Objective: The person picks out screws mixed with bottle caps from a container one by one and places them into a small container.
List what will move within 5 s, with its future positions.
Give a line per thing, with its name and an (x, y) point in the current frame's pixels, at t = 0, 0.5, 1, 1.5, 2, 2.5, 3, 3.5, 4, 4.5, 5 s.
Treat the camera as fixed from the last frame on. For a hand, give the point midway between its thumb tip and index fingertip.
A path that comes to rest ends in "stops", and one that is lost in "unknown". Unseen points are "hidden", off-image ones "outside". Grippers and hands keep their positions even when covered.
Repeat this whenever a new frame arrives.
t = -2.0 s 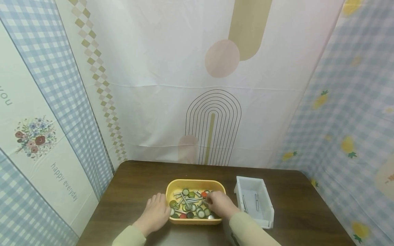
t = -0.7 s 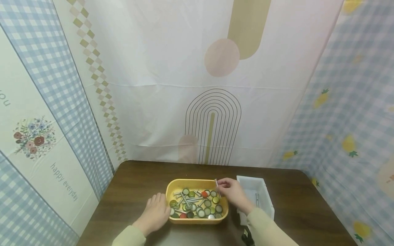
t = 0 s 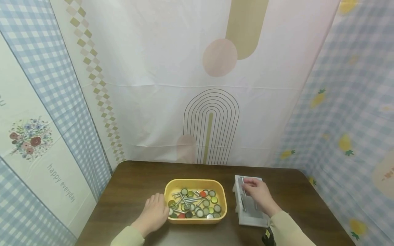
long silver screw: (244, 186) (245, 195) (245, 199) (246, 201) stops
right hand: (244, 182) (246, 192) (248, 197) (249, 198) (249, 197) (245, 189) (230, 179) (201, 191) (186, 199) (185, 202) (184, 202)

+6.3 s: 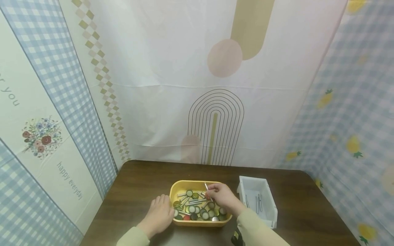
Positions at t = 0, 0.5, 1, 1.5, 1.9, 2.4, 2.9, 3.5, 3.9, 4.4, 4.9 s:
long silver screw: (209, 191) (226, 188) (243, 189) (251, 195) (250, 199) (251, 202) stops
right hand: (208, 191) (226, 186) (243, 187) (251, 195) (251, 200) (252, 202) (252, 201) (251, 193) (246, 185) (218, 189) (188, 208)

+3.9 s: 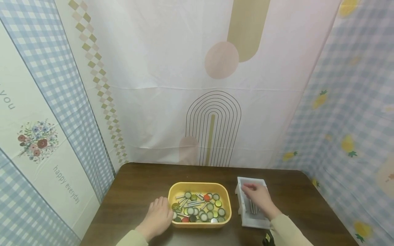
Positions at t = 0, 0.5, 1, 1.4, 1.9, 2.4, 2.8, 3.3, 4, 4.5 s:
long silver screw: (182, 215) (182, 215) (182, 215) (182, 215) (183, 216) (183, 215) (187, 212) (197, 204) (213, 192) (246, 185)
right hand: (244, 186) (217, 190) (187, 210) (185, 215) (185, 218) (189, 218) (193, 216) (202, 209) (215, 194) (247, 186)

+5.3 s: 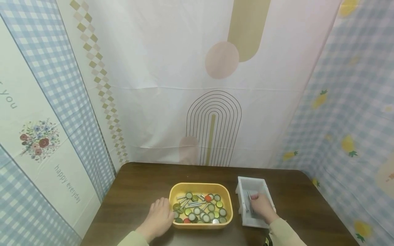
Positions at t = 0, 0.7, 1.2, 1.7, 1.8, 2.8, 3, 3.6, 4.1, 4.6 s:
right hand: (253, 200) (253, 203) (251, 196) (239, 183) (233, 183) (203, 193) (204, 195) (205, 197) stops

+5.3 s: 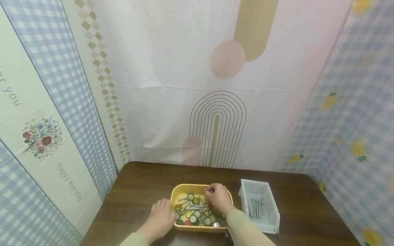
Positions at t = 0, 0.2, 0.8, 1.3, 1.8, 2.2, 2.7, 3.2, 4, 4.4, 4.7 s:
silver screw: (206, 193) (210, 190) (231, 187) (253, 190) (253, 200) (253, 204) (253, 205) (252, 207) hidden hidden hidden
right hand: (207, 193) (210, 191) (233, 185) (254, 188) (256, 199) (256, 203) (256, 203) (256, 202) (230, 185) (209, 198) (205, 204)

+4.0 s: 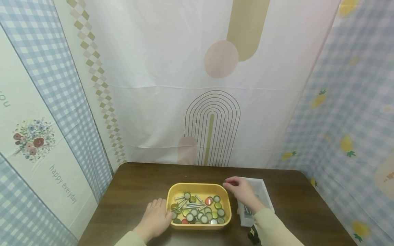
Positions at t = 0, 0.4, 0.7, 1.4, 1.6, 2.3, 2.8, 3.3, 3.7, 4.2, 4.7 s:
long silver screw: (195, 205) (195, 205) (195, 205) (196, 204) (196, 204) (195, 202) (202, 195) (204, 192) (212, 190) (226, 184) (241, 182)
right hand: (226, 183) (205, 197) (201, 203) (200, 204) (201, 203) (204, 204) (208, 199) (208, 198) (214, 194) (228, 188) (242, 185)

